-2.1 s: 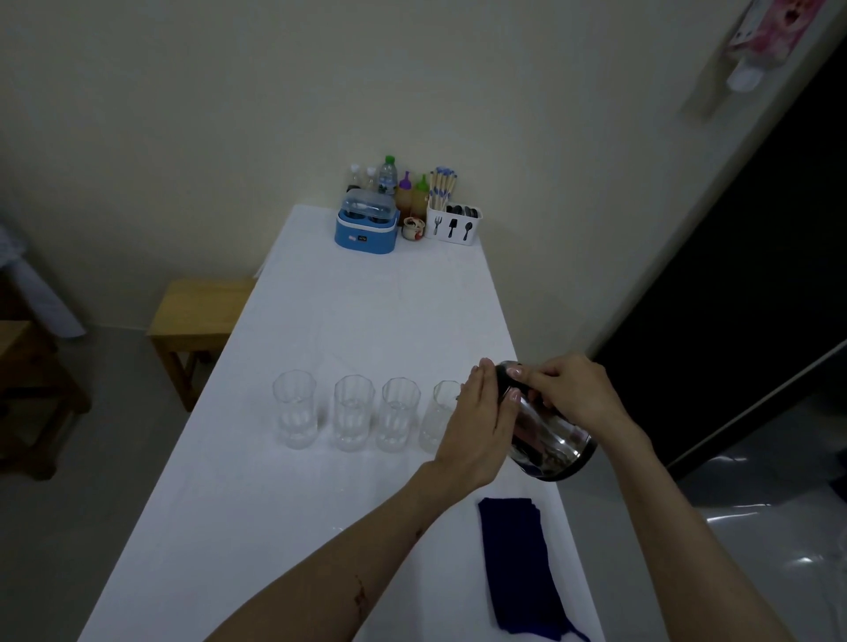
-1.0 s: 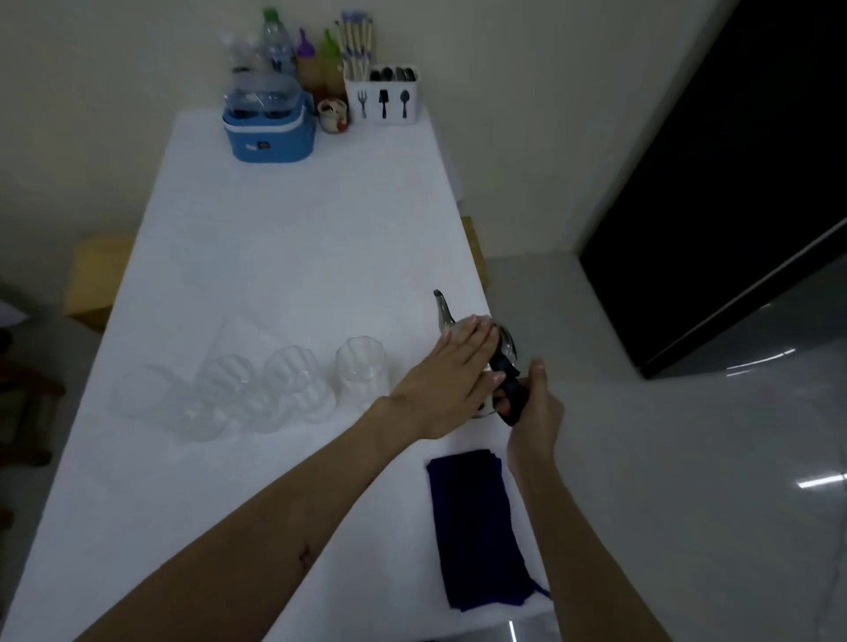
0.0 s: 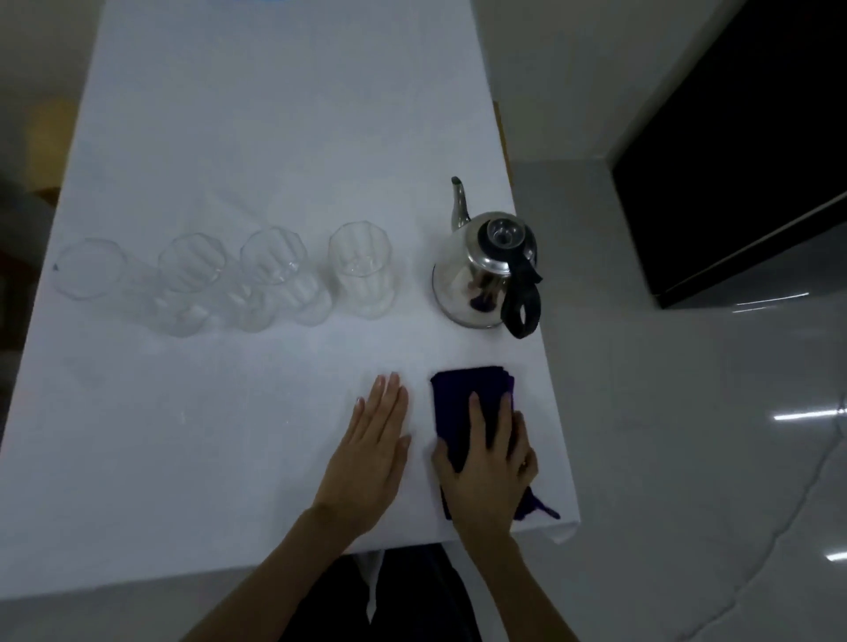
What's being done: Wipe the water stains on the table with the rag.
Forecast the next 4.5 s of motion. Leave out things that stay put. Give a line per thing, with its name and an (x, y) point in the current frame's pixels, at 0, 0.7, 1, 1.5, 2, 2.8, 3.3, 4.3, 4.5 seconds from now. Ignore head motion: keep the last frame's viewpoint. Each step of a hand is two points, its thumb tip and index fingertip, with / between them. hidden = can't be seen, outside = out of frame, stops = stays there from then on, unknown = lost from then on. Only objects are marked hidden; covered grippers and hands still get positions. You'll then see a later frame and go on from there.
dark purple rag: (476, 437) (412, 377) (409, 437) (322, 403) (356, 390) (365, 419) (238, 403) (167, 437) (140, 462)
left hand: (405, 431)/(400, 387) (321, 498)/(322, 452) (320, 502)/(318, 454) (153, 480)/(133, 439) (127, 480)/(97, 446) (89, 493)/(60, 458) (65, 502)/(33, 470) (53, 507)/(31, 470) (54, 506)/(32, 469)
right hand: (440, 440)/(474, 403) (385, 373)/(392, 336) (397, 447)/(396, 409) (306, 404)/(310, 370) (337, 381)/(348, 351) (350, 408)/(359, 378) (224, 397)/(227, 365) (155, 435)/(151, 414) (140, 469)/(115, 457)

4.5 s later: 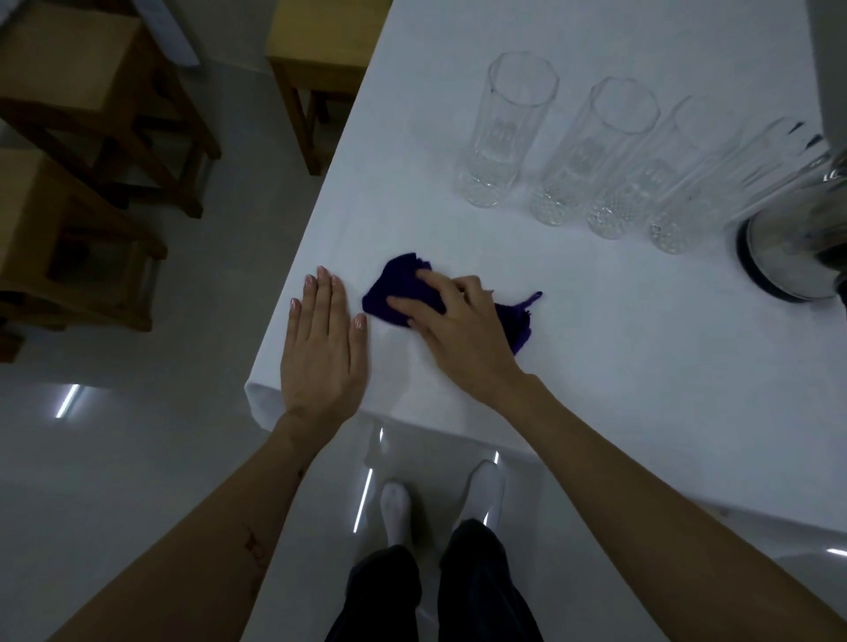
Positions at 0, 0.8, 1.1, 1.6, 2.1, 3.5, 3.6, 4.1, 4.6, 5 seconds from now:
dark purple rag: (441, 304) (488, 324) (442, 328) (631, 361) (496, 358) (431, 330) (452, 369) (465, 398) (591, 364) (639, 429)
right hand: (421, 315)/(402, 295) (476, 335)/(449, 313) (432, 343)/(396, 322) (617, 345)/(619, 314) (488, 370)/(465, 344) (417, 348)/(386, 320) (454, 387)/(413, 369) (462, 419)/(421, 400) (566, 353)/(567, 324) (631, 441)/(615, 409)

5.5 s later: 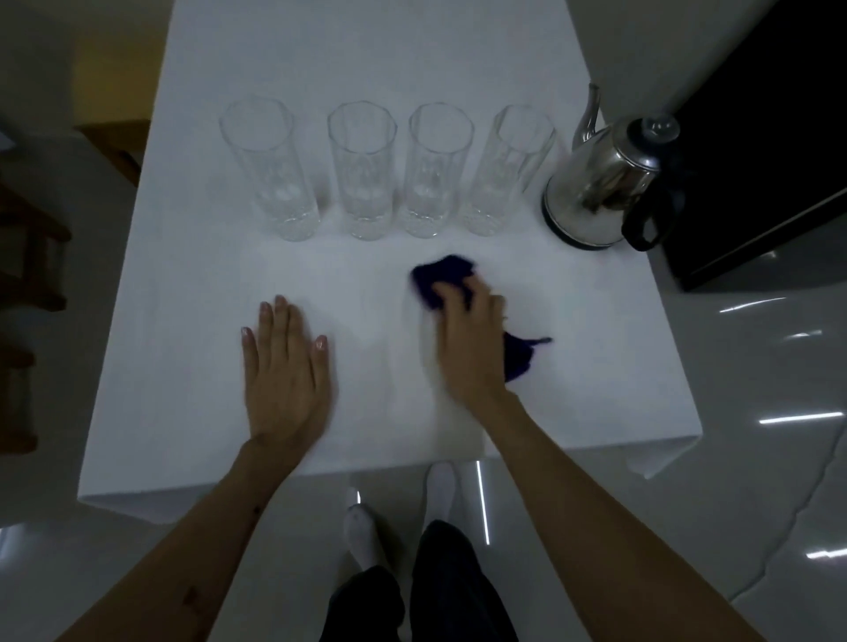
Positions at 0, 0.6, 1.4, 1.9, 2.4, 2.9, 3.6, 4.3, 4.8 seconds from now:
dark purple rag: (470, 314) (551, 312) (387, 304) (365, 346) (252, 426) (386, 380) (539, 343) (601, 332) (604, 330)
left hand: (314, 339)/(284, 311) (316, 337)/(288, 311) (158, 384)/(128, 355) (146, 388)/(122, 355) (126, 393)/(117, 359) (141, 390)/(118, 360) (283, 357)/(250, 324) (548, 306)/(530, 276) (589, 269)/(583, 272)
right hand: (449, 316)/(449, 291) (526, 299)/(554, 275) (365, 292)/(371, 267) (360, 344)/(330, 324) (228, 442)/(211, 419) (366, 386)/(354, 352) (519, 331)/(527, 308) (589, 309)/(595, 290) (616, 332)/(629, 334)

